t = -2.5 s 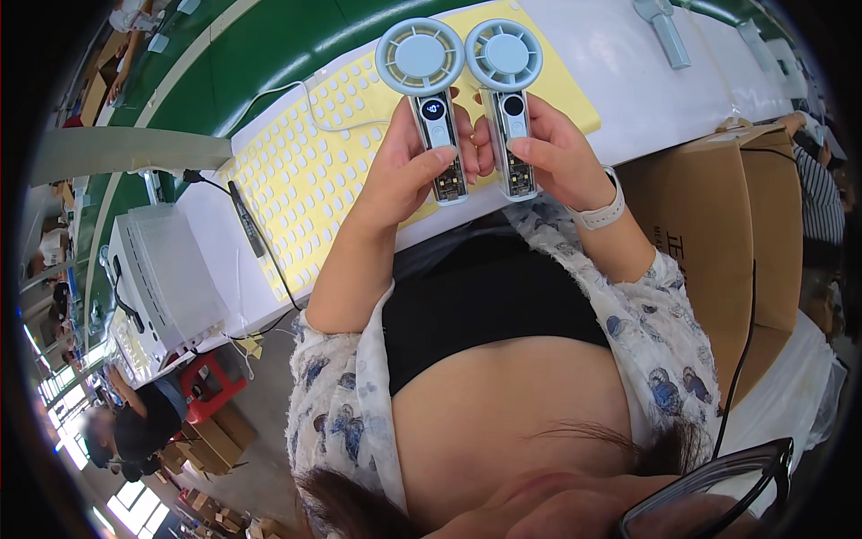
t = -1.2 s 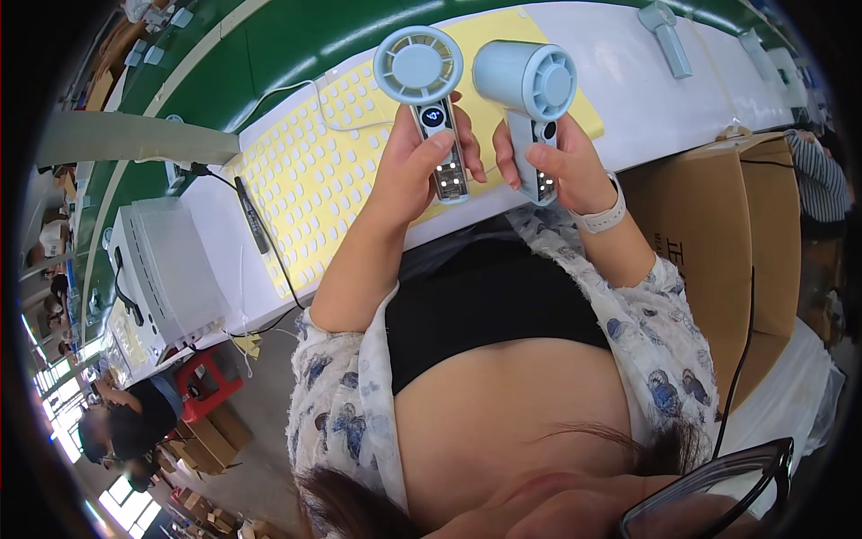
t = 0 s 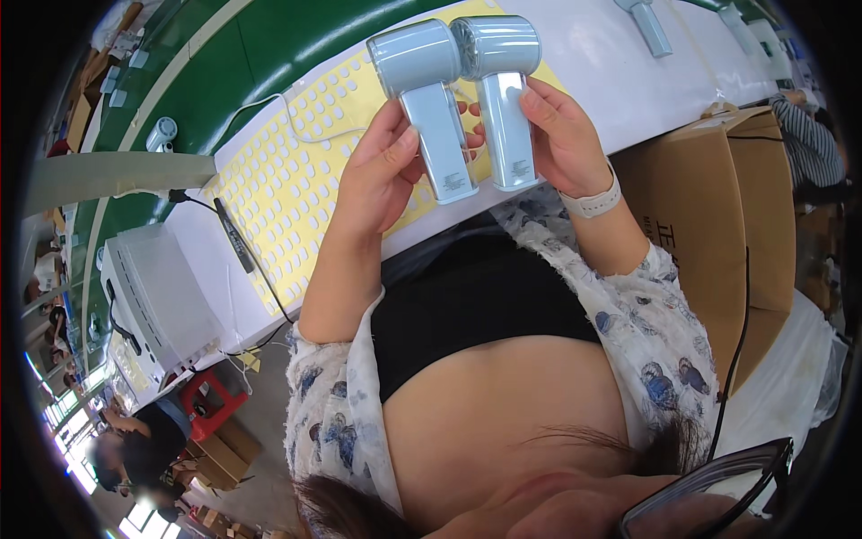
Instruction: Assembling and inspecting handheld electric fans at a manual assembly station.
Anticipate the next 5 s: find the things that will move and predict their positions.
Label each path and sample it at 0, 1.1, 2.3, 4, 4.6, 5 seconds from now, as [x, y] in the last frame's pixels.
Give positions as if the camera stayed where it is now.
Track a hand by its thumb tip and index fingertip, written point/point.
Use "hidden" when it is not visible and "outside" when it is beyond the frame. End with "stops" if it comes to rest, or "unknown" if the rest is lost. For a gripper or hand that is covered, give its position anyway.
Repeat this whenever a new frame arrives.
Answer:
light blue handheld fan: [427, 101] [398, 150] [339, 212] [619, 17] [643, 20] [643, 20]
light blue handheld fan: [502, 92] [456, 150] [521, 147] [649, 7] [668, 19] [668, 19]
light blue handheld fan: [162, 136] [162, 136] [162, 136] [237, 64] [294, 50] [298, 71]
white USB charging cable: [303, 139] [303, 139] [303, 139] [303, 139] [463, 191] [434, 233]
left hand: [416, 121]/[438, 88] [424, 126]/[376, 81] [449, 198]/[346, 99] [261, 78]/[247, 71] [311, 106]/[295, 64] [349, 116]/[322, 63]
right hand: [530, 86]/[491, 77] [512, 127]/[486, 62] [515, 141]/[539, 44] [608, 34]/[638, 6] [446, 105]/[453, 95] [401, 163]/[407, 178]

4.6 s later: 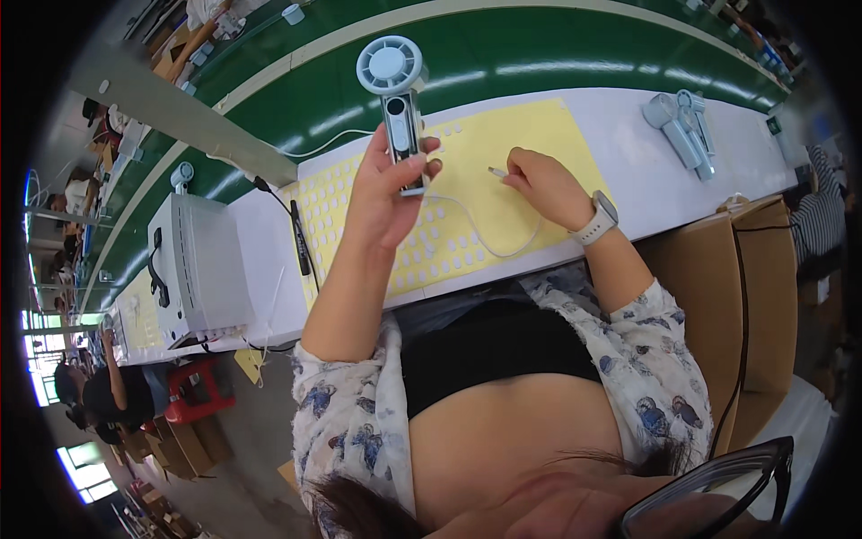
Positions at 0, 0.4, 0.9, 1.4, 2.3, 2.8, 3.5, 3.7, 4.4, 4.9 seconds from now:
light blue handheld fan: [397, 102] [400, 121] [408, 136] [408, 138] [411, 139] [424, 141] [503, 176] [501, 176] [500, 178] [491, 176]
white USB charging cable: [509, 253] [483, 272] [479, 281] [471, 293] [466, 295] [488, 258] stops
left hand: [414, 153]/[403, 115] [443, 170]/[425, 122] [443, 172]/[435, 135] [462, 179]/[432, 138] [452, 165]/[435, 136] [446, 168]/[435, 137] [510, 220]/[508, 178] [507, 218]/[505, 178] [507, 216]/[509, 186] [510, 221]/[494, 174]
right hand: [506, 182]/[513, 175] [471, 217]/[472, 231] [458, 225]/[459, 243] [468, 218]/[467, 240] [472, 215]/[464, 229] [494, 201]/[483, 181] [495, 197]/[486, 174] [496, 201]/[485, 177] [494, 199]/[487, 179] [500, 206]/[491, 169]

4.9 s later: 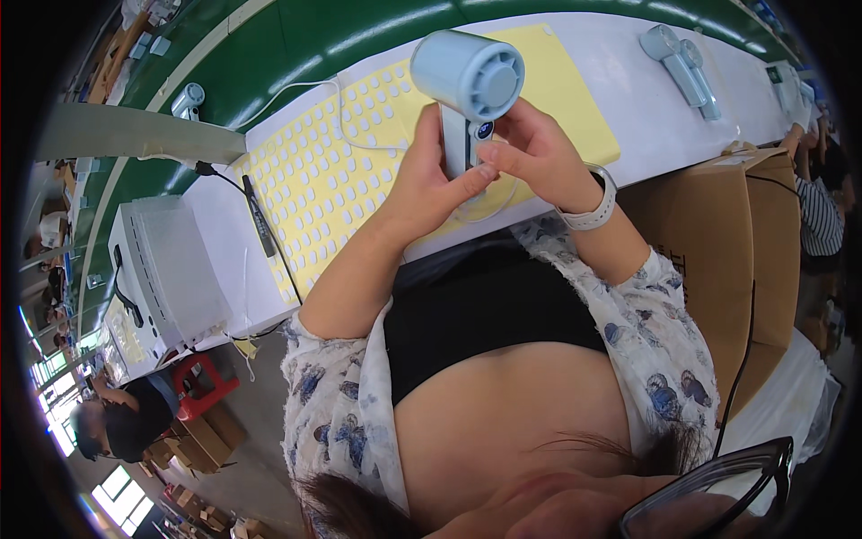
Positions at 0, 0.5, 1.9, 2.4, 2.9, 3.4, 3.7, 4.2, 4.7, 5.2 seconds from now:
light blue handheld fan: [467, 113] [537, 107] [530, 99] [524, 93] [440, 74] [402, 70] [409, 70] [404, 69] [406, 69] [415, 72]
left hand: [495, 168]/[472, 112] [503, 208]/[521, 151] [506, 240]/[493, 109] [466, 148]/[489, 99] [408, 101]/[468, 96] [408, 123]/[415, 70] [444, 154]/[425, 74] [443, 163]/[418, 72] [442, 158]/[403, 67] [451, 160]/[410, 68]
right hand: [482, 151]/[468, 107] [603, 108]/[562, 27] [590, 78]/[562, 30] [578, 92]/[566, 42] [499, 122]/[497, 97] [462, 193]/[460, 174] [458, 185]/[461, 168] [456, 176]/[462, 165] [465, 148]/[470, 142] [460, 143]/[469, 132]

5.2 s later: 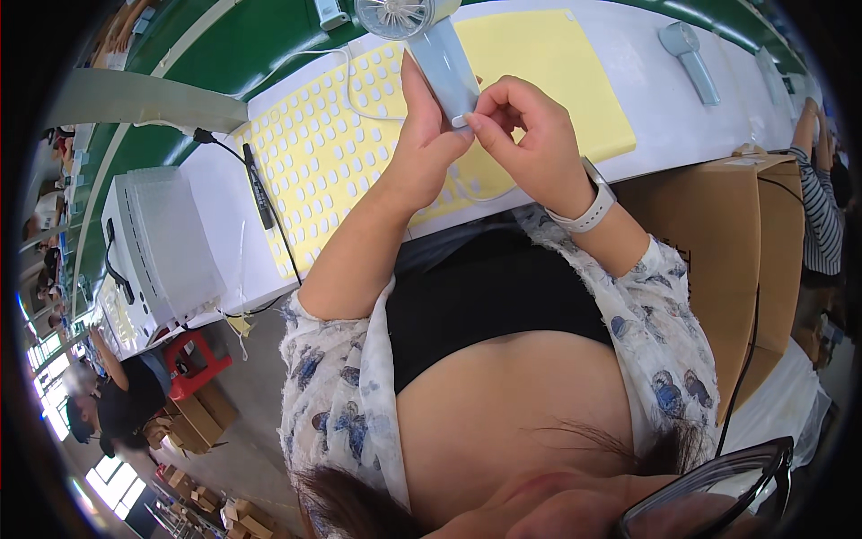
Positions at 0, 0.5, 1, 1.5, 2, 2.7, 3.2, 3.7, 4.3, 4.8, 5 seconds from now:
light blue handheld fan: [430, 46] [440, 40] [497, 45] [484, 45] [534, 100] [523, 80] [527, 71] [504, 93] [434, 140] [438, 166] [447, 110]
light blue handheld fan: [329, 11] [329, 11] outside [421, 32] [442, 50] stops
small white oval sticker: [459, 121] hidden hidden hidden hidden hidden [537, 158] hidden hidden hidden hidden
clear bubble wrap bag: hidden hidden hidden hidden hidden [177, 242] [186, 250] [303, 152] [318, 157] [337, 107] [387, 34]
left hand: [462, 138]/[424, 42] [448, 104]/[460, 50] [507, 152]/[513, 55] [523, 140]/[511, 57] [509, 202]/[494, 109] [197, 285]/[179, 306] [191, 285]/[196, 297] [381, 131]/[369, 124] [369, 121]/[371, 119] [419, 155]/[425, 143] [405, 139]/[409, 124]
right hand: [472, 121]/[483, 111] [488, 18]/[491, 16] [378, 8]/outside [500, 77]/[479, 66] [544, 157]/[505, 136] [535, 147]/[507, 122] [597, 123]/[510, 112] [522, 157]/[504, 122] [472, 180]/[467, 136] [471, 201]/[466, 159] [478, 157]/[482, 99]

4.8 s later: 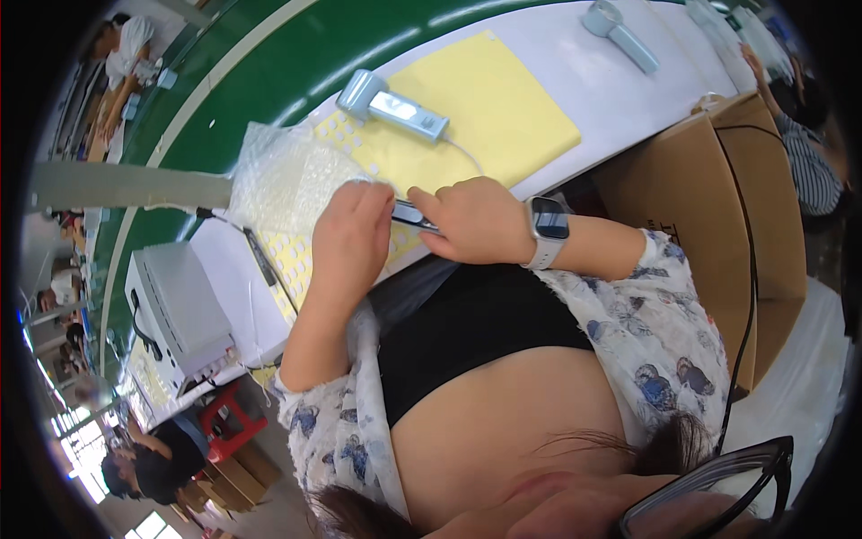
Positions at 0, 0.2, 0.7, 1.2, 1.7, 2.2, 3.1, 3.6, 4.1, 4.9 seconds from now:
light blue handheld fan: [397, 209] [386, 159] [427, 173] [684, 65] [747, 249] hidden hidden hidden hidden hidden
light blue handheld fan: [388, 105] [388, 105] [388, 105] [388, 105] [388, 105] [371, 109] [294, 129] [300, 129] [304, 130] [405, 141]
white USB charging cable: [470, 156] [470, 156] [470, 156] [470, 156] [470, 156] [470, 156] [407, 234] [410, 249] [388, 258] [334, 171]
clear bubble wrap bag: [296, 178] [318, 108] [400, 161] [684, 65] [745, 248] hidden hidden hidden hidden hidden
left hand: [373, 204]/[375, 192] [356, 193]/[356, 179] [398, 171]/[394, 163] [379, 149]/[374, 123] [384, 155]/[384, 115] [398, 143]/[397, 118] [334, 140]/[325, 107] [349, 138]/[328, 111] [360, 141]/[323, 115] [427, 182]/[419, 134]
right hand: [434, 233]/[421, 197] [421, 193]/[418, 141] [422, 175]/[425, 161] [763, 66]/[762, 74] [774, 220]/[771, 237] [704, 71]/[712, 45] [384, 179]/[390, 181] [386, 174]/[397, 188] [387, 174]/[396, 188] [407, 162]/[399, 124]

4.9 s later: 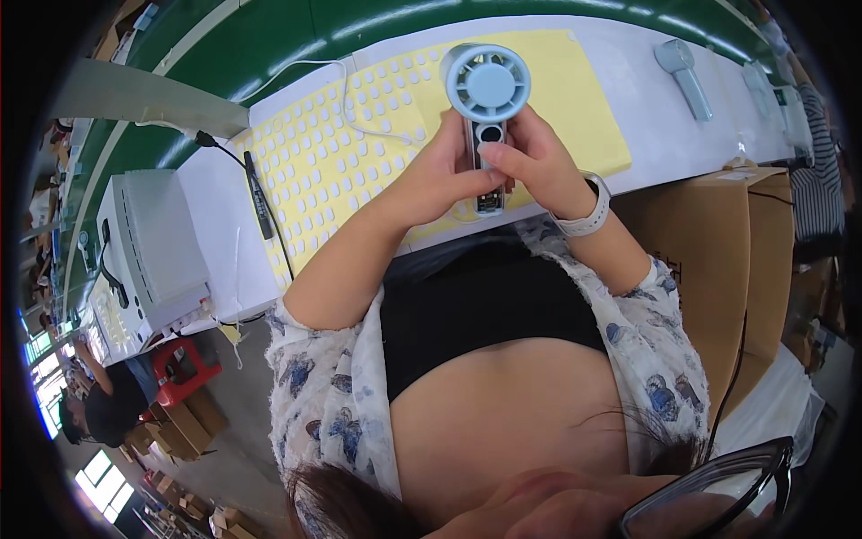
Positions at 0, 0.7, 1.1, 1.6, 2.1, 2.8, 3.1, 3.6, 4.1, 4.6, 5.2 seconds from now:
light blue handheld fan: [488, 121] [479, 115] [483, 120] [483, 115] [551, 123] [577, 134] [571, 127] [555, 122] [549, 114] [506, 113] [496, 127]
left hand: [501, 172]/[495, 116] [495, 167]/[502, 118] [499, 169]/[503, 125] [516, 174]/[488, 97] [519, 223]/[530, 147] [520, 201]/[533, 130] [523, 212]/[523, 124] [525, 256]/[527, 119] [522, 235]/[532, 118] [490, 212]/[530, 139] [502, 227]/[526, 178]
right hand: [487, 146]/[479, 100] [482, 142]/[469, 109] [486, 150]/[476, 109] [498, 145]/[486, 95] [624, 115]/[568, 48] [653, 104]/[585, 71] [649, 94]/[568, 59] [629, 86]/[555, 55] [616, 110]/[532, 69] [524, 150]/[477, 114] [504, 163]/[476, 130]

